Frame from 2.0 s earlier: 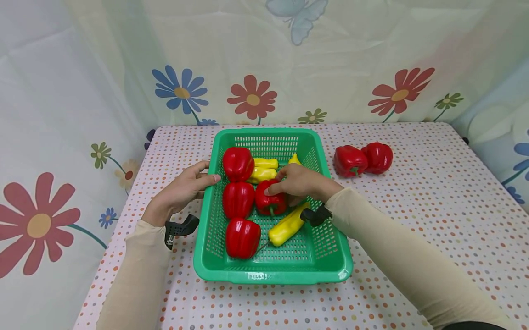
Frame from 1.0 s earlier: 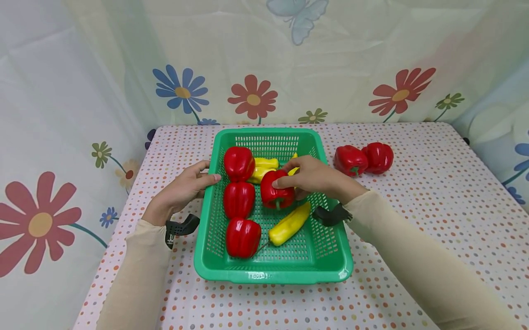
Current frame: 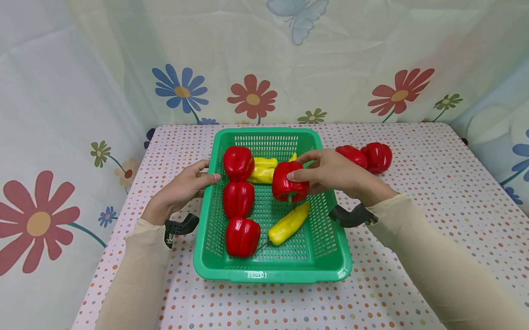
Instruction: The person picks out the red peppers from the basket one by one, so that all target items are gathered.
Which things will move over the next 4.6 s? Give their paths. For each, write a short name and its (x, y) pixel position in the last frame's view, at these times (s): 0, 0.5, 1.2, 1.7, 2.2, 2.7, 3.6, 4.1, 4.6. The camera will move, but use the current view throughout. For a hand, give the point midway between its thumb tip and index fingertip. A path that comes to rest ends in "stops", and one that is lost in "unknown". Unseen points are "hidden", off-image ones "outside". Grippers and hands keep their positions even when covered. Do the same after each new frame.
red bell pepper: (290, 182) (298, 180) (310, 176) (323, 173) (345, 167) (358, 169) (357, 178) (356, 184) (357, 187)
right hand: (303, 173) (312, 170) (325, 165) (338, 161) (362, 155) (376, 157) (375, 169) (373, 175) (374, 178)

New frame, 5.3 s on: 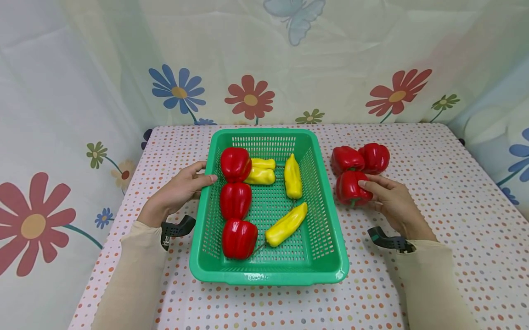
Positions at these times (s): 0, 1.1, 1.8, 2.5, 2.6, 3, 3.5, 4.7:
right hand: (370, 178) (370, 179) (371, 180) (369, 179) (370, 179) (372, 180) (371, 179) (291, 127)

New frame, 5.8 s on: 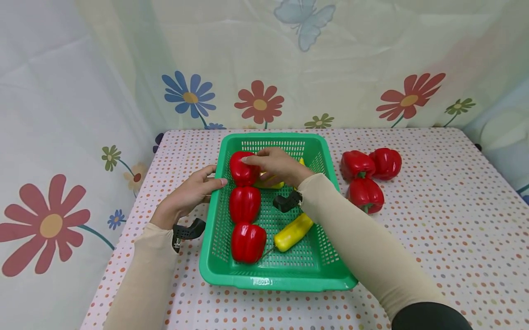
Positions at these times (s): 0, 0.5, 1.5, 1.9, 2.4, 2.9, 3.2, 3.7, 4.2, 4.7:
red bell pepper: (244, 169) (244, 168) (249, 162) (248, 160) (261, 153) (277, 150) (288, 151) (307, 148) (327, 147) (353, 152)
right hand: (260, 162) (259, 161) (263, 156) (263, 152) (277, 145) (291, 144) (305, 145) (325, 139) (345, 139) (370, 144)

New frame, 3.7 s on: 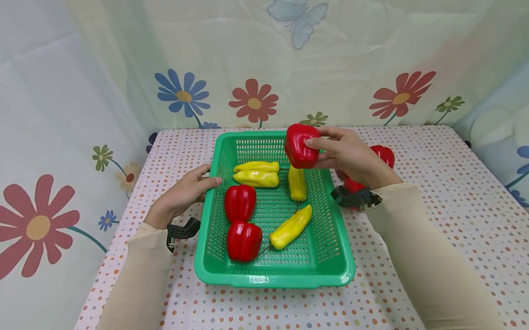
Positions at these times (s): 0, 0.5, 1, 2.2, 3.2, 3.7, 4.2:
red bell pepper: (302, 146) (321, 145) (347, 150) (389, 167) (398, 185) (393, 188) (392, 190)
right hand: (319, 137) (339, 137) (363, 142) (410, 161) (417, 179) (411, 181) (411, 182)

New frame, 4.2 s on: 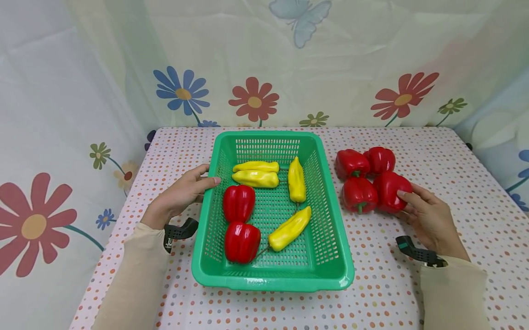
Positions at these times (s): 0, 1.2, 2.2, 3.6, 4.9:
right hand: (411, 184) (410, 185) (413, 185) (363, 138) (255, 189)

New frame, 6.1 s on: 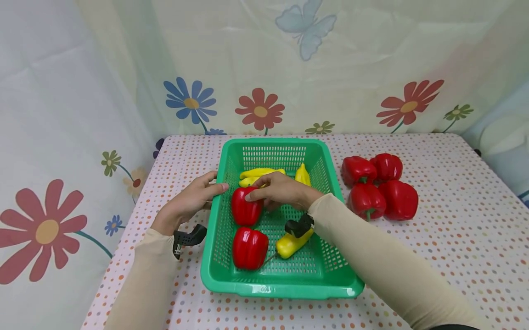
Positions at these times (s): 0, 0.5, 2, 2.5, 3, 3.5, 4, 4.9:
red bell pepper: (246, 206) (247, 205) (254, 193) (280, 194) (303, 195) (335, 195) (374, 208) (380, 234)
right hand: (261, 194) (260, 193) (269, 182) (294, 182) (319, 182) (355, 182) (396, 195) (400, 220)

